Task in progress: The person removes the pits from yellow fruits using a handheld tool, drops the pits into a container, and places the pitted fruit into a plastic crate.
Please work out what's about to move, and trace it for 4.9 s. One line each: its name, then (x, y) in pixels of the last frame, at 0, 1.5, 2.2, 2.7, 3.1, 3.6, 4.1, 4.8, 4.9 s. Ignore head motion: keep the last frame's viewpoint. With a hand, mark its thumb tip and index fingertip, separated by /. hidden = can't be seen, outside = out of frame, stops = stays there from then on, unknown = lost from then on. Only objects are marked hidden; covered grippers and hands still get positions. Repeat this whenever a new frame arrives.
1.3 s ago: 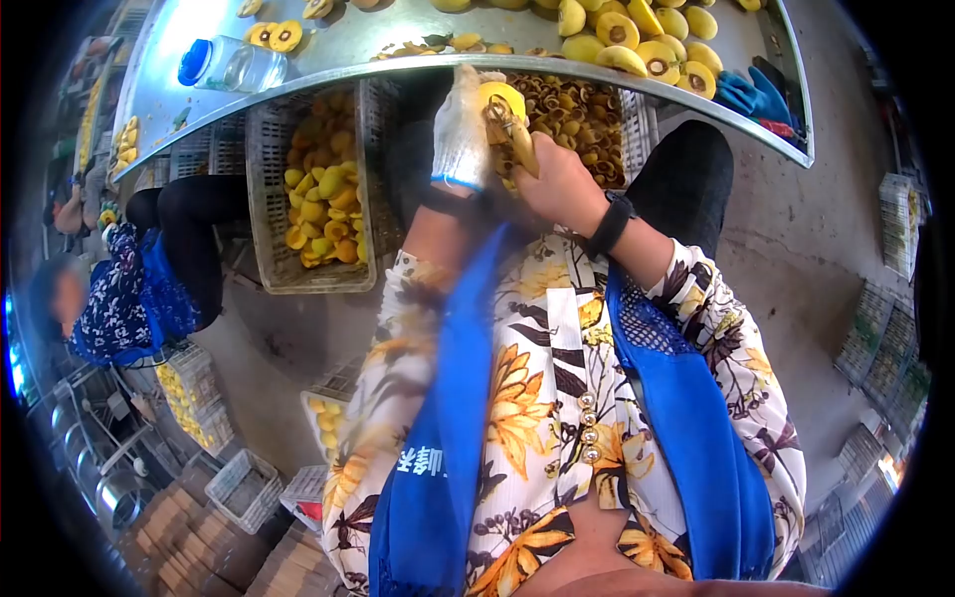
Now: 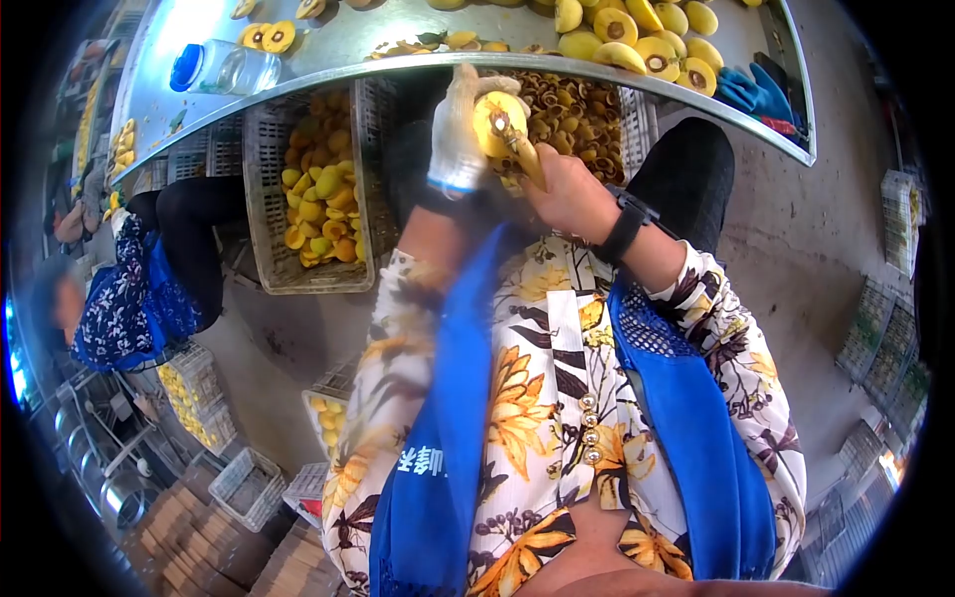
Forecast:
wooden-handled pitting tool: (524, 152) (519, 164) (562, 143) (554, 123) (552, 108) (546, 126) (531, 149) (517, 159) (515, 157)
yellow peach half: (498, 121) (520, 130) hidden hidden hidden hidden hidden hidden hidden
yellow peach half: hidden hidden hidden (458, 18) (506, 101) (503, 104) (518, 113) (509, 123) (511, 123)
left hand: (461, 68)/(514, 90) (496, 85)/(514, 97) (434, 5)/outside outside/(452, 4) (464, 78)/(499, 72) (469, 84)/(496, 77) (491, 85)/(514, 89) (485, 89)/(500, 100) (490, 88)/(509, 103)
right hand: (520, 180)/(536, 168) (514, 208)/(510, 200) (550, 173)/(555, 173) (544, 153)/(555, 139) (523, 126)/(543, 101) (535, 150)/(551, 127) (530, 178)/(545, 165) (510, 188)/(517, 188) (507, 190)/(515, 191)

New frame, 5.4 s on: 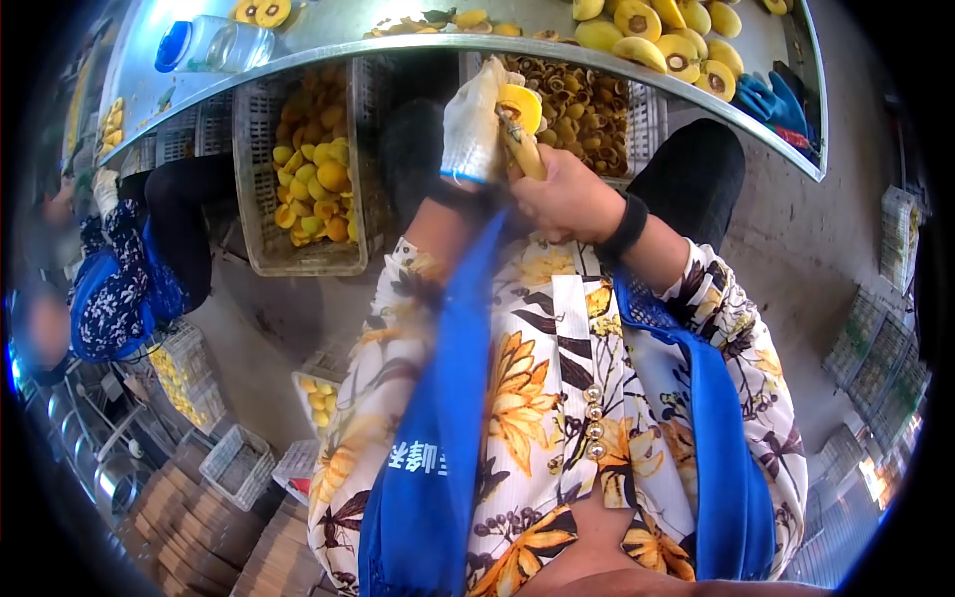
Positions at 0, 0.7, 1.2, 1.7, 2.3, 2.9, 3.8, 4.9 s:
wooden-handled pitting tool: (522, 149) (537, 141) (566, 152) (601, 75) (565, 132) (570, 137) (544, 148) (531, 153)
yellow peach half: (518, 109) (343, 120) hidden hidden hidden hidden hidden hidden
yellow peach half: hidden outside (507, 11) (551, 96) (525, 103) (553, 108) (536, 109) (525, 116)
left hand: (490, 66)/(521, 82) (313, 87)/(329, 88) outside (552, 104)/(547, 64) (506, 87)/(515, 70) (538, 89)/(536, 78) (519, 74)/(529, 82) (502, 65)/(531, 85)
right hand: (515, 187)/(520, 184) (525, 176)/(530, 170) (550, 172)/(559, 159) (570, 105)/(560, 84) (563, 161)/(580, 141) (565, 166)/(582, 158) (538, 177)/(546, 178) (524, 197)/(524, 191)

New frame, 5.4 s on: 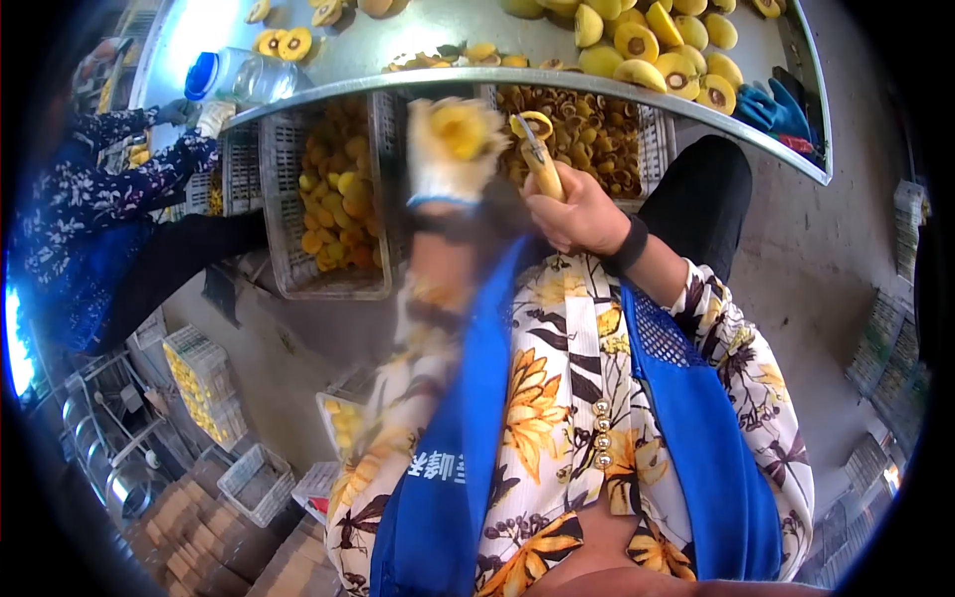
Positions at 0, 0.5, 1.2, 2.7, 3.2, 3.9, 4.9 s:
wooden-handled pitting tool: (540, 161) (581, 174) (580, 100) (563, 154) (553, 162) (545, 164) (614, 148)
yellow peach half: hidden hidden (499, 75) (544, 110) (541, 120) (543, 122) hidden
yellow peach half: hidden hidden (487, 19) (487, 19) (487, 19) (487, 19) (539, 10)
left hand: (413, 106)/(450, 107) (506, 1)/outside (454, 30)/(511, 57) (503, 70)/(535, 74) (516, 83)/(535, 90) (535, 87)/(540, 86) (549, 47)/outside
right hand: (530, 204)/(534, 198) (568, 192)/(574, 180) (557, 129)/(573, 89) (552, 179)/(559, 168) (544, 197)/(542, 193) (545, 210)/(534, 199) (605, 157)/(606, 154)

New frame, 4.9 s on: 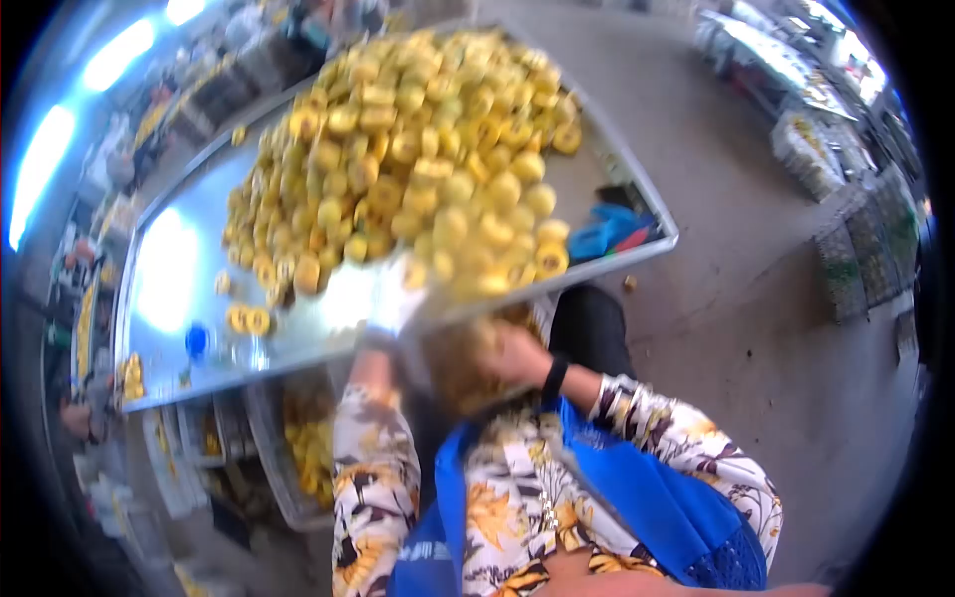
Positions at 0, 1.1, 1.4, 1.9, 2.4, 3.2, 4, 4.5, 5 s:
wooden-handled pitting tool: (486, 343) (437, 347) (437, 355) (439, 373) (439, 385) (432, 382) (502, 308) (447, 333) (445, 370)
yellow peach half: (410, 273) (398, 336) (405, 343) (412, 361) (424, 365) (356, 376) hidden hidden hidden
yellow peach half: hidden hidden hidden hidden hidden hidden (445, 296) (423, 355) (420, 354)
left hand: (429, 292)/(411, 258) (362, 329)/(392, 315) (367, 331)/(402, 321) (383, 327)/(416, 330) (401, 335)/(420, 339) (332, 368)/(353, 358) (451, 307)/(446, 285) (385, 346)/(410, 327) (386, 350)/(408, 336)
right hand: (480, 353)/(485, 349) (436, 369)/(449, 358) (438, 376)/(454, 365) (440, 401)/(442, 398) (446, 414)/(444, 412) (444, 414)/(438, 411) (489, 322)/(481, 322) (438, 351)/(449, 337) (449, 391)/(461, 380)

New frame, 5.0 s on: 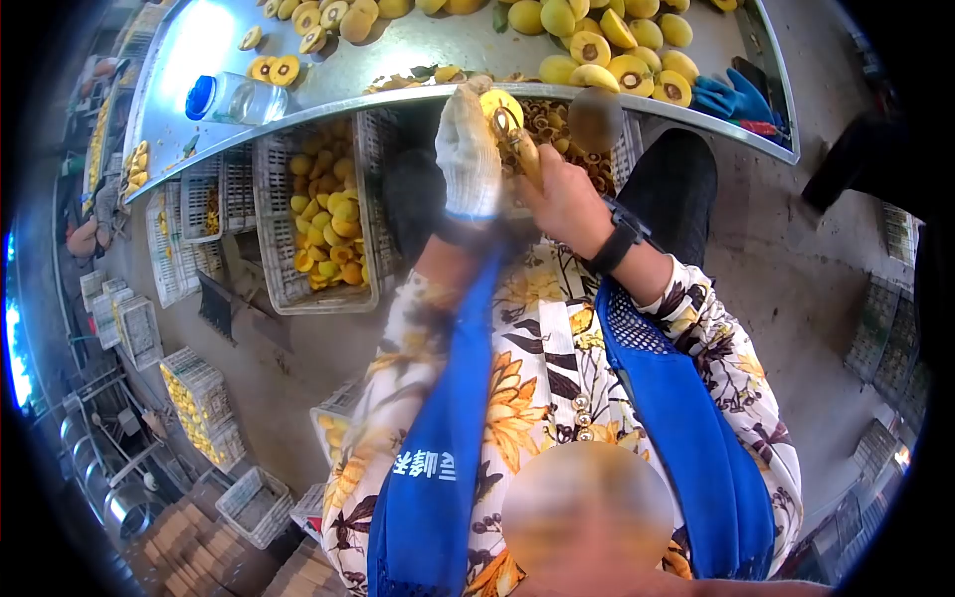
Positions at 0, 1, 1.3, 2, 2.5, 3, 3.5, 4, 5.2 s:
wooden-handled pitting tool: (522, 149) (510, 173) (502, 164) (544, 162) (598, 90) (527, 139) (523, 163) (521, 161) (542, 133)
yellow peach half: (500, 113) (510, 137) (491, 123) hidden hidden hidden hidden hidden hidden
yellow peach half: hidden (507, 38) (507, 38) (507, 38) (536, 70) (493, 117) (509, 130) (480, 129) hidden
yellow peach half: (594, 78) (594, 78) (594, 78) (594, 78) (594, 78) (594, 78) (594, 78) (594, 78) (496, 104)
left hand: (454, 91)/(488, 87) (485, 94)/(510, 107) (441, 98)/(494, 102) (461, 38)/(440, 18) (541, 64)/(526, 47) (461, 98)/(482, 94) (483, 93)/(508, 106) (429, 107)/(464, 111) (459, 74)/(488, 76)
right hand: (518, 179)/(537, 169) (506, 215)/(504, 209) (499, 204)/(498, 198) (537, 182)/(549, 180) (569, 110)/(585, 92) (518, 160)/(542, 148) (517, 184)/(529, 176) (521, 197)/(522, 198) (537, 157)/(551, 134)

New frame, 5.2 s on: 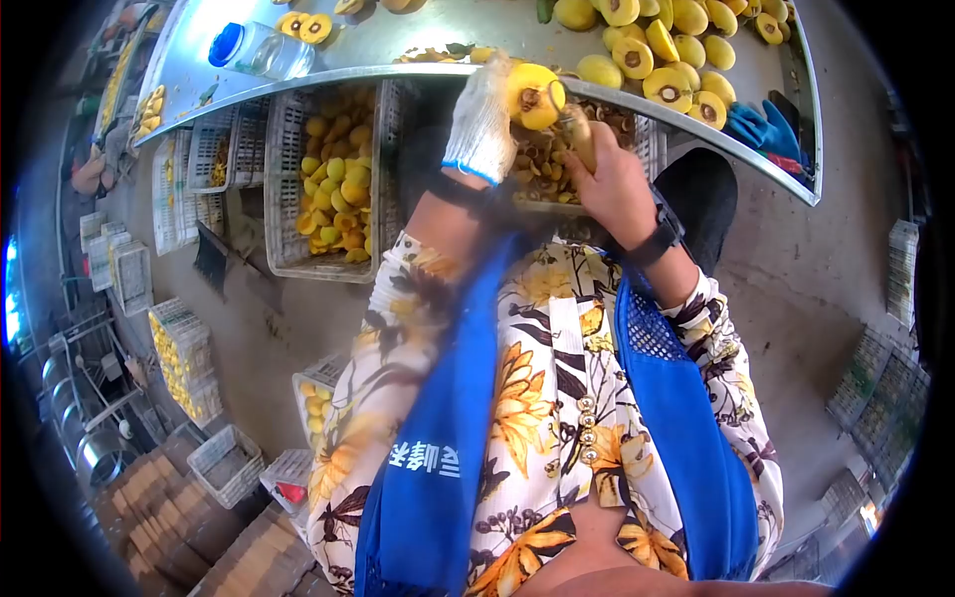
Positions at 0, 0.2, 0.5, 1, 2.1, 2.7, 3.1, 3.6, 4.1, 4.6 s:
wooden-handled pitting tool: (576, 133) (559, 145) (566, 153) (549, 164) (604, 180) (545, 122) (556, 132) (555, 139) (562, 156) (584, 107)
yellow peach half: (533, 96) (535, 100) (552, 109) (545, 127) hidden hidden hidden hidden hidden hidden
yellow peach half: (598, 72) (598, 72) (598, 72) (598, 72) (623, 54) (499, 86) (539, 103) (537, 111) (544, 130) (544, 125)
left hand: (500, 58)/(529, 65) (495, 60)/(528, 71) (511, 64)/(551, 83) (525, 78)/(545, 99) (625, 81)/(599, 58) (450, 46)/(506, 60) (504, 50)/(546, 76) (510, 54)/(548, 83) (535, 71)/(562, 111) (512, 64)/(562, 91)
right hand: (568, 157)/(585, 136) (551, 172)/(566, 151) (557, 181)/(573, 163) (536, 202)/(537, 196) (592, 203)/(608, 190) (542, 150)/(555, 127) (555, 161)/(573, 149) (556, 168)/(569, 152) (565, 189)/(575, 170) (558, 118)/(571, 110)

